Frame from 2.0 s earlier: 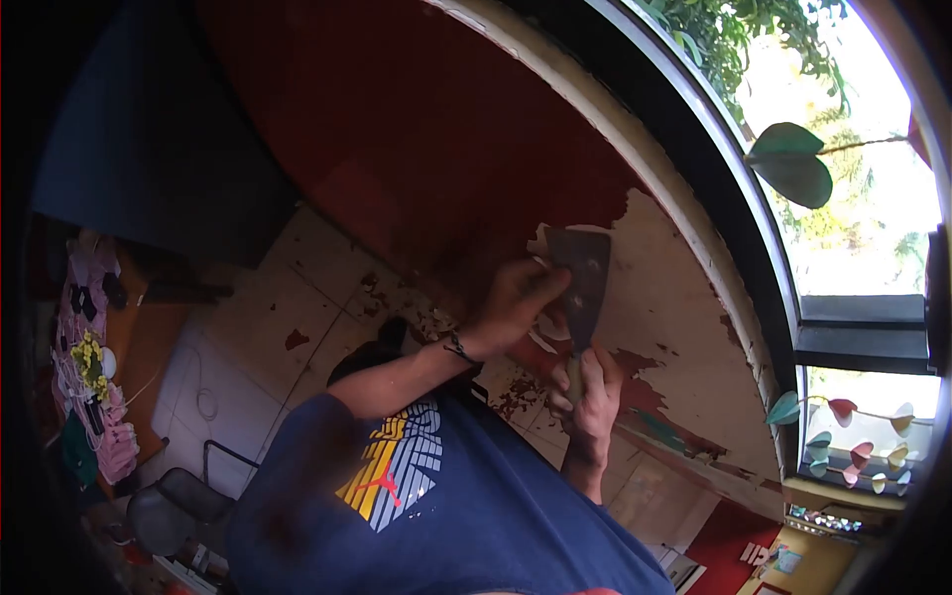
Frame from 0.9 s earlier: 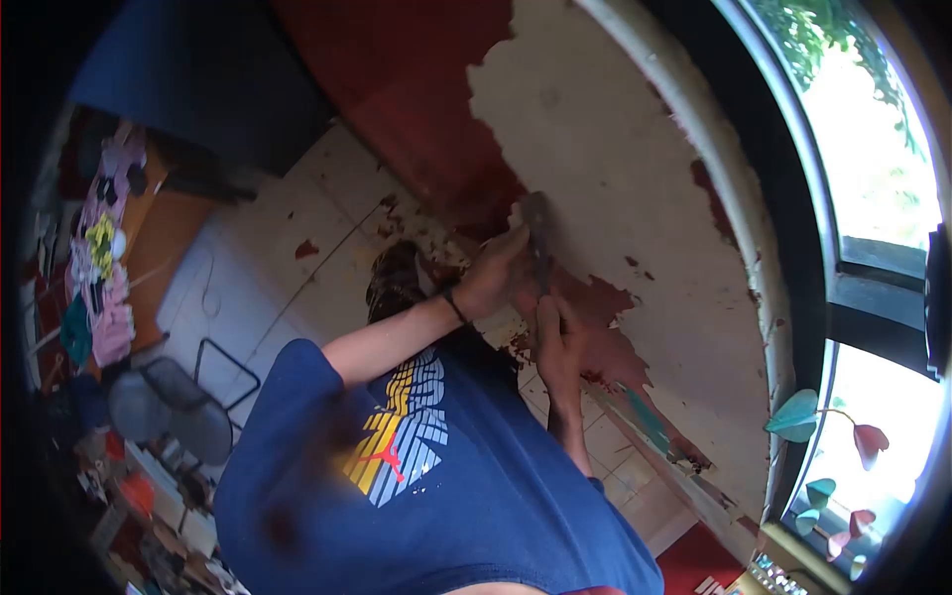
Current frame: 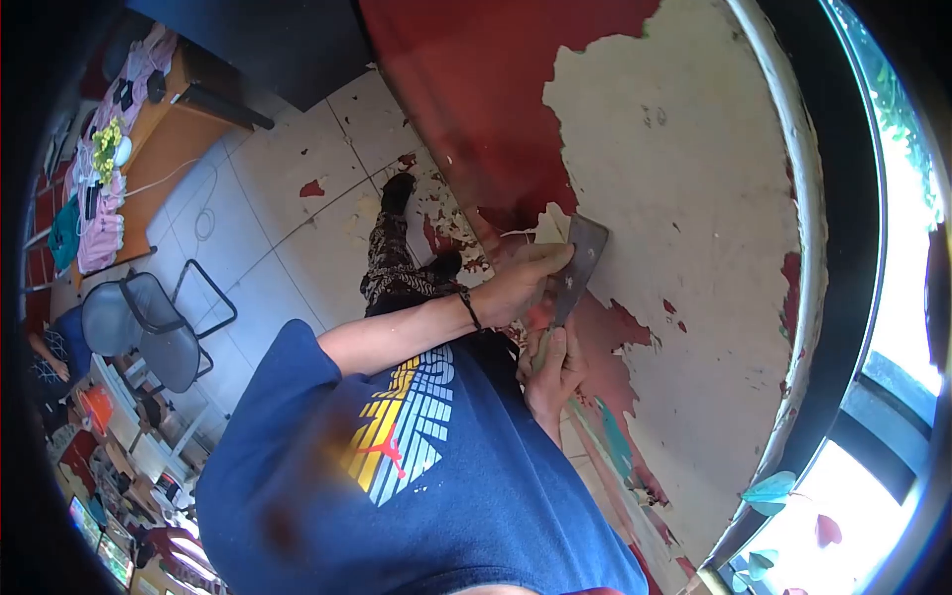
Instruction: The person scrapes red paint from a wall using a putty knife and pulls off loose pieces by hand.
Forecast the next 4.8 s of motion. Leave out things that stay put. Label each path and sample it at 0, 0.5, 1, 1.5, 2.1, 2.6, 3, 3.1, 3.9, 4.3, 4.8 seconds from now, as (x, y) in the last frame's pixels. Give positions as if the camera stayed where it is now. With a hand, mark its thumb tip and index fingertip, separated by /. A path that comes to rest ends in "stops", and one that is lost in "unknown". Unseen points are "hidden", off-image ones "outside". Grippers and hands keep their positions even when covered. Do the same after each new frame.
metal putty knife with wooden handle: (571, 287) (577, 290) (570, 283) (576, 276) (575, 284) (575, 276) (569, 269) (575, 282) (573, 275) (562, 260) (571, 303)
left hand: (570, 249)/(580, 268) (574, 247)/(583, 268) (565, 240)/(574, 261) (571, 234)/(581, 253) (572, 239)/(581, 261) (567, 225)/(580, 253) (568, 229)/(578, 255) (570, 233)/(580, 260) (567, 227)/(579, 261) (557, 213)/(572, 242) (561, 233)/(573, 246)
right hand: (560, 333)/(565, 303) (565, 333)/(565, 302) (554, 330)/(554, 299) (566, 320)/(568, 290) (561, 329)/(564, 295) (555, 325)/(562, 290) (558, 325)/(561, 293) (558, 330)/(565, 296) (558, 331)/(561, 296) (543, 315)/(557, 280) (568, 349)/(567, 318)

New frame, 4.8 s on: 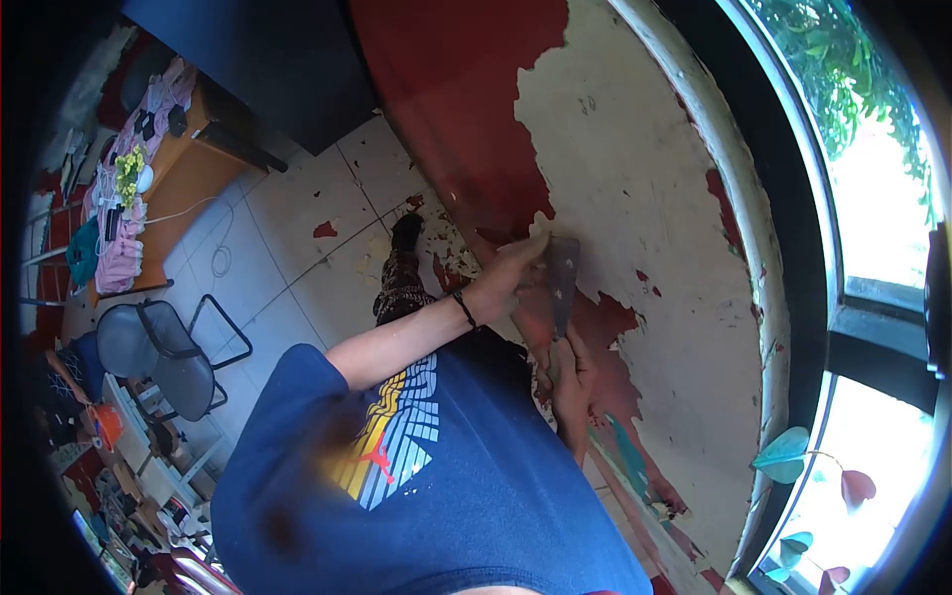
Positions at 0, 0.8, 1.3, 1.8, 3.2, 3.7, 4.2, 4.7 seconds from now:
metal putty knife with wooden handle: (561, 297) (557, 286) (561, 282) (552, 266) (556, 287) (554, 280) (553, 282) (536, 246)
left hand: (544, 233)/(558, 245) (555, 244)/(562, 262) (558, 238)/(568, 257) (546, 221)/(560, 239) (563, 249)/(563, 266) (552, 241)/(555, 253) (552, 234)/(559, 253) (539, 196)/(543, 217)
right hand: (561, 341)/(560, 314) (552, 322)/(550, 298) (551, 326)/(552, 299) (549, 307)/(552, 281) (550, 338)/(559, 309) (552, 333)/(557, 307) (550, 327)/(556, 298) (539, 295)/(548, 266)

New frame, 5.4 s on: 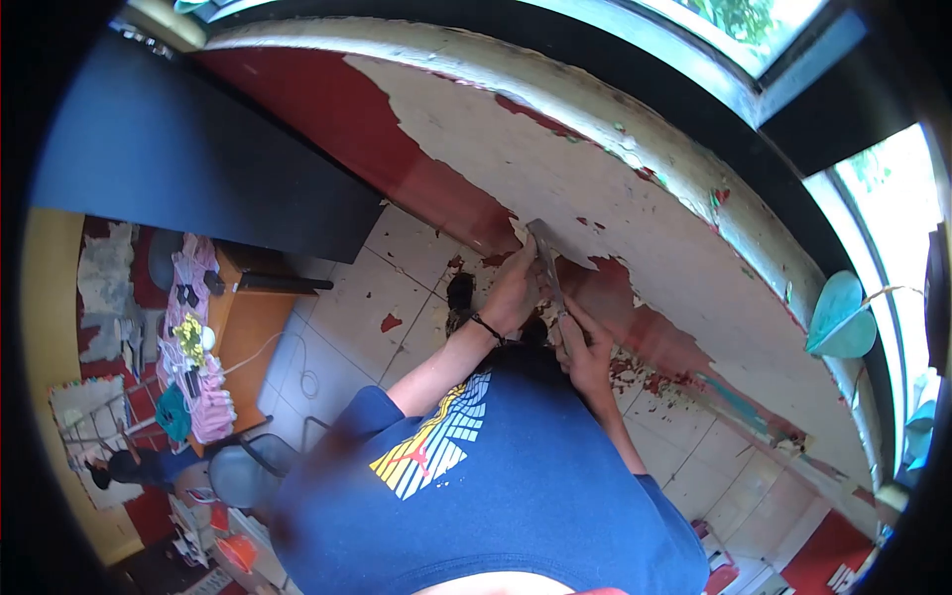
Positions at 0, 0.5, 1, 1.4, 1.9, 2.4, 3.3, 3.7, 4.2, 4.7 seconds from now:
metal putty knife with wooden handle: (552, 278) (540, 273) (534, 268) (541, 269) (521, 256) (545, 274) (619, 305) (631, 314) (631, 312) (627, 305)
left hand: (525, 239)/(547, 250) (515, 231)/(537, 244) (501, 226)/(529, 238) (514, 231)/(540, 248) (496, 221)/(523, 233) (520, 234)/(542, 249) (593, 274)/(608, 283) (604, 264)/(617, 276) (605, 260)/(618, 274) (601, 253)/(617, 268)
right hand: (564, 320)/(560, 297) (552, 312)/(547, 287) (546, 306)/(541, 284) (554, 313)/(548, 290) (537, 296)/(533, 275) (554, 309)/(549, 290) (624, 365)/(617, 324) (629, 371)/(617, 333) (637, 363)/(624, 324) (630, 363)/(619, 323)

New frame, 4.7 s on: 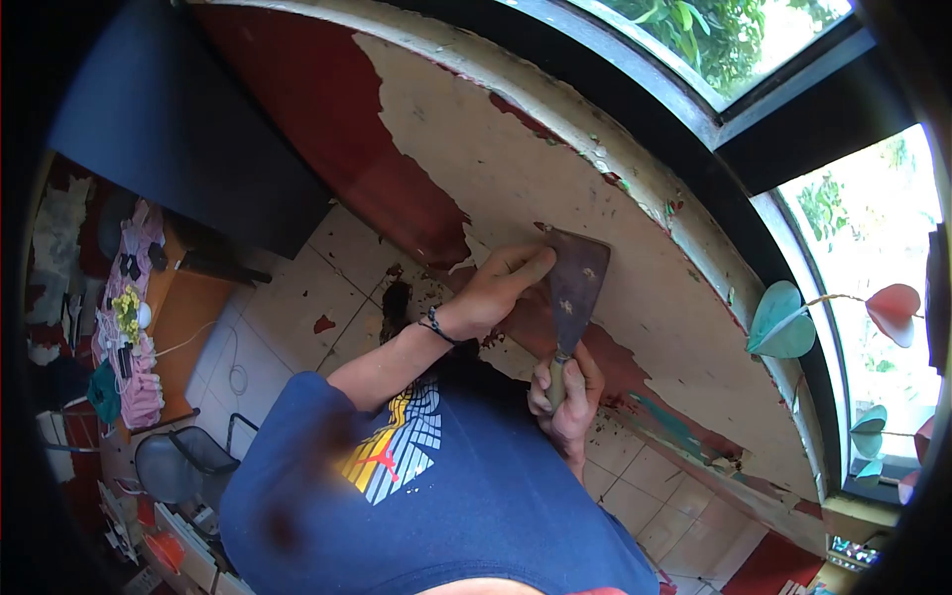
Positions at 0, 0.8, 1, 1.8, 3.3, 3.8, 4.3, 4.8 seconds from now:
left hand: (553, 255)/(566, 273) (561, 262)/(568, 281) (544, 231)/(560, 253) (545, 255)/(551, 273) (549, 255)/(552, 278) (551, 255)/(555, 276) (559, 265)/(563, 283) (557, 247)/(559, 271)
right hand: (573, 364)/(562, 327) (576, 368)/(558, 336) (571, 342)/(554, 309) (562, 356)/(550, 328) (572, 359)/(561, 332) (567, 366)/(546, 345) (575, 365)/(552, 345) (574, 362)/(545, 344)

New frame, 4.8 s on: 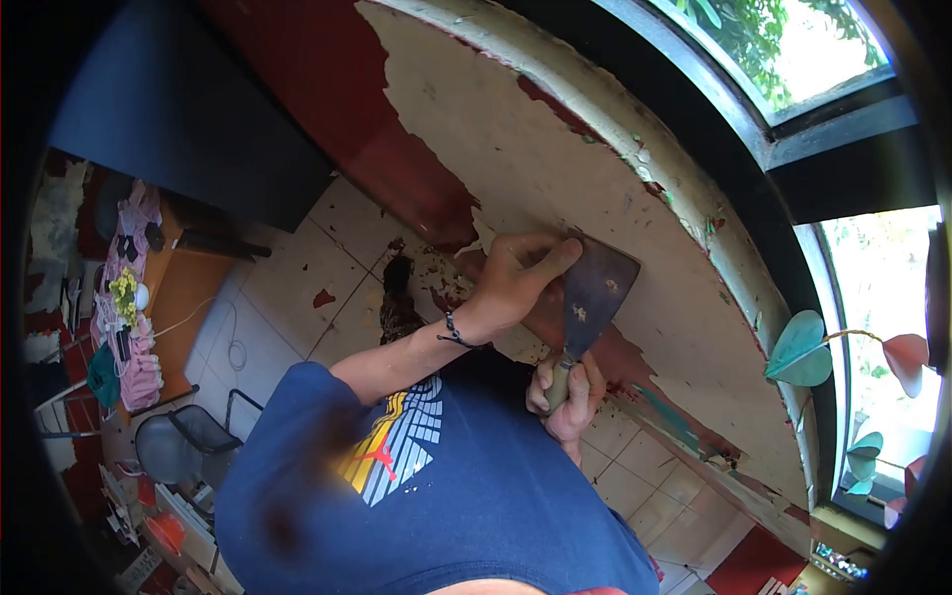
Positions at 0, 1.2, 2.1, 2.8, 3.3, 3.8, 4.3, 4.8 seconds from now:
metal putty knife with wooden handle: (586, 314) (582, 308) (604, 313) (631, 338) (629, 340) (629, 333) (652, 318) (611, 328)
left hand: (577, 247)/(576, 271) (574, 238)/(572, 257) (602, 252)/(594, 259) (646, 310)/(638, 305) (649, 305)/(640, 300) (648, 299)/(635, 300) (670, 269)/(661, 260) (627, 286)/(623, 282)
right hand: (586, 367)/(556, 344) (576, 358)/(563, 327) (597, 366)/(586, 331) (595, 396)/(616, 355) (610, 397)/(609, 352) (614, 387)/(611, 343) (635, 391)/(624, 338) (598, 389)/(585, 349)

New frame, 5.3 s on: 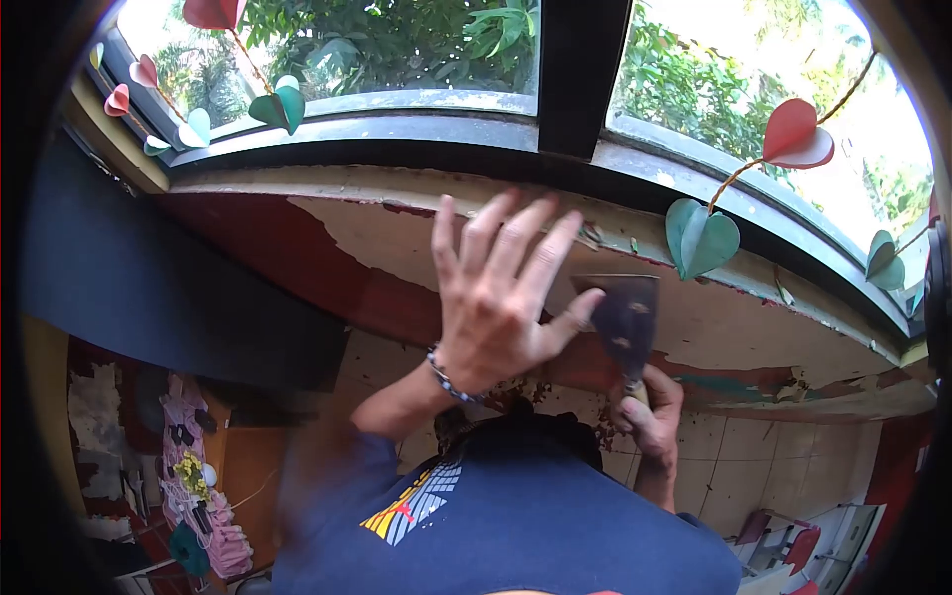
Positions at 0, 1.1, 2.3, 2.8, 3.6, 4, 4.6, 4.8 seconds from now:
metal putty knife with wooden handle: (629, 339) (591, 336) (468, 302) (488, 302) (462, 288) (451, 287) stops
left hand: (590, 288)/(571, 224) (552, 354)/(566, 333) (436, 257)/(453, 271) (458, 263)/(473, 269) (422, 249)/(446, 250) (416, 253)/(441, 257) stops
right hand: (627, 401)/(622, 365) (602, 384)/(591, 364) (494, 354)/(477, 313) (519, 353)/(503, 311) (499, 339)/(477, 304) (484, 345)/(464, 305) (488, 330)/(465, 297) (489, 340)/(464, 308)

